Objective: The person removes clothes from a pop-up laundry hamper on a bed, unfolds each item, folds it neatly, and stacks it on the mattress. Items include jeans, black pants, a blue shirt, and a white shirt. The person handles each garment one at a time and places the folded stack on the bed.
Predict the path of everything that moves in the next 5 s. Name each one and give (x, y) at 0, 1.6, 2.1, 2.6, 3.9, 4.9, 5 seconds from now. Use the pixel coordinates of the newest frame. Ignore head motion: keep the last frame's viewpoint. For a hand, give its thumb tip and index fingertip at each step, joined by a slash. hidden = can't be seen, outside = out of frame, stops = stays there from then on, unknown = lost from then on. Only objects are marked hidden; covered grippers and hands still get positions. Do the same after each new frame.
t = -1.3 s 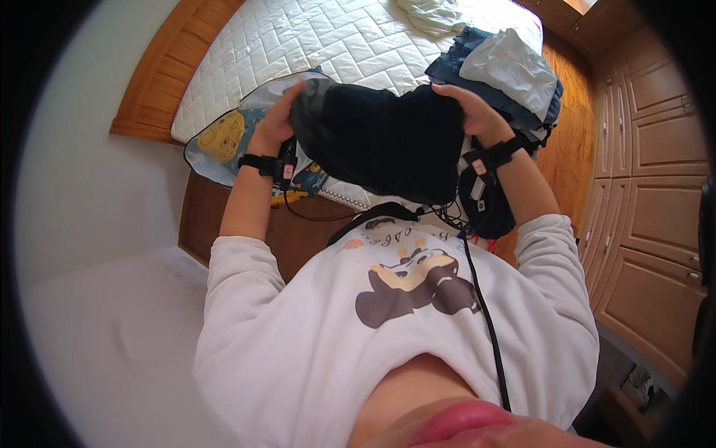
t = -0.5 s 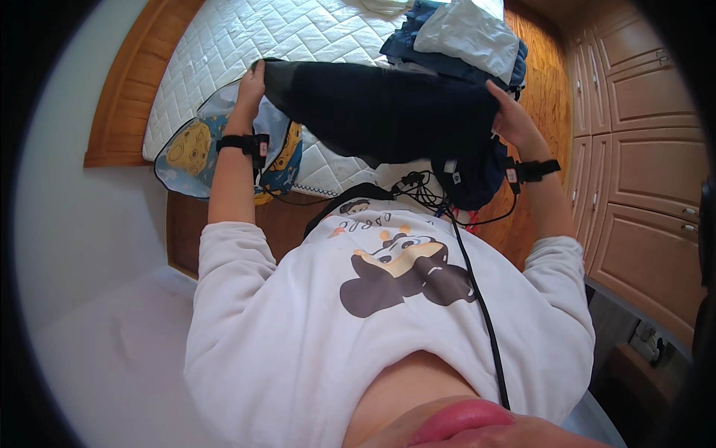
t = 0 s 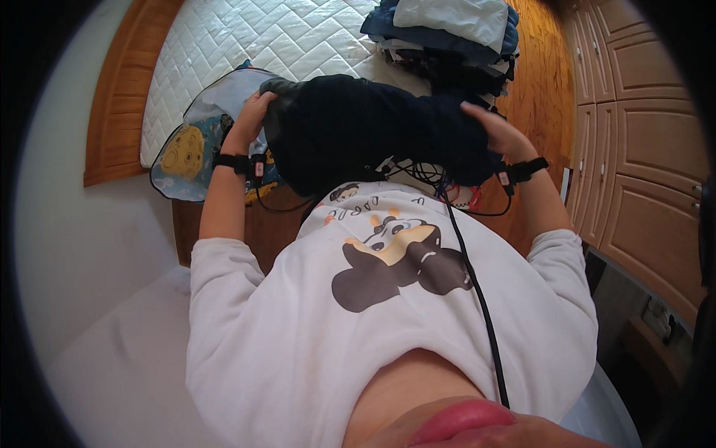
dark navy jeans: (375, 125) (359, 106) (375, 82) (370, 103) (381, 110) (345, 96) (341, 95)
left hand: (279, 94)/(286, 93) (249, 82)/(257, 77) (390, 120)/(399, 106) (358, 68)/(373, 70) (345, 75)/(363, 68) (330, 82)/(327, 72) (311, 83)/(309, 75)
right hand: (465, 108)/(458, 117) (447, 65)/(447, 63) (398, 71)/(394, 62) (355, 91)/(363, 64) (422, 56)/(412, 60) (365, 96)/(360, 66) (407, 89)/(409, 47)

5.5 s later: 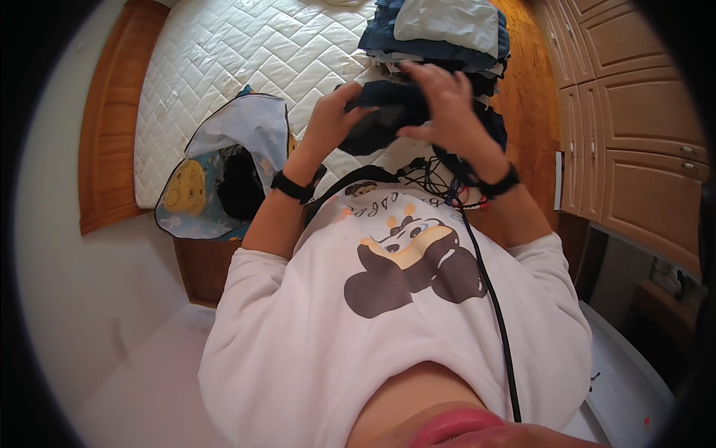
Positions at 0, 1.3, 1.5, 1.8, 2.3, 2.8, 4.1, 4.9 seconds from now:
dark navy jeans: (384, 112) (374, 93) (364, 106) (366, 125) (405, 97) (459, 4) (449, 19) (440, 22)
left hand: (371, 108)/(361, 97) (361, 88)/(378, 69) (349, 84)/(333, 36) (337, 107)/(339, 83) (344, 120)/(348, 99) outside (443, 25)/(431, 1) (373, 86)/(361, 67)
right hand: (406, 132)/(408, 71) (405, 113)/(396, 77) (397, 90)/(393, 71) (363, 89)/(366, 81) (429, 51)/(415, 36) (528, 16)/(525, 10) (471, 20)/(489, 15) unknown

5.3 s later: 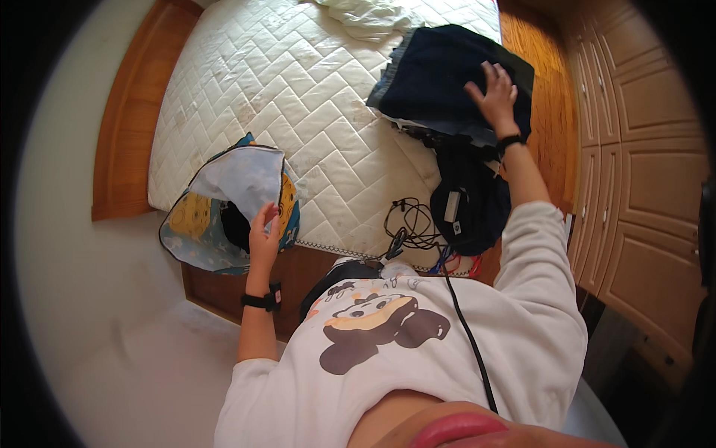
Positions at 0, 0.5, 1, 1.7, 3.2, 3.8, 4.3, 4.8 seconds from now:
black pants with white print: (235, 226) (235, 226) (253, 217) (274, 213) (178, 259) (364, 214) (381, 234) (298, 207)
left hand: (277, 217)/(272, 203) (268, 245)/(268, 237) (238, 198)/(241, 197) (263, 204)/(255, 208) (107, 267)/(95, 247) (162, 129)/(165, 102) (329, 164)/(339, 134) (178, 160)/(192, 138)
right hand: (467, 88)/(485, 63) (449, 108)/(448, 76) (471, 179)/(486, 161) (469, 248)/(483, 227) (317, 198)/(315, 142) (511, 121)/(500, 76) (419, 153)/(393, 127) (430, 160)/(418, 149)

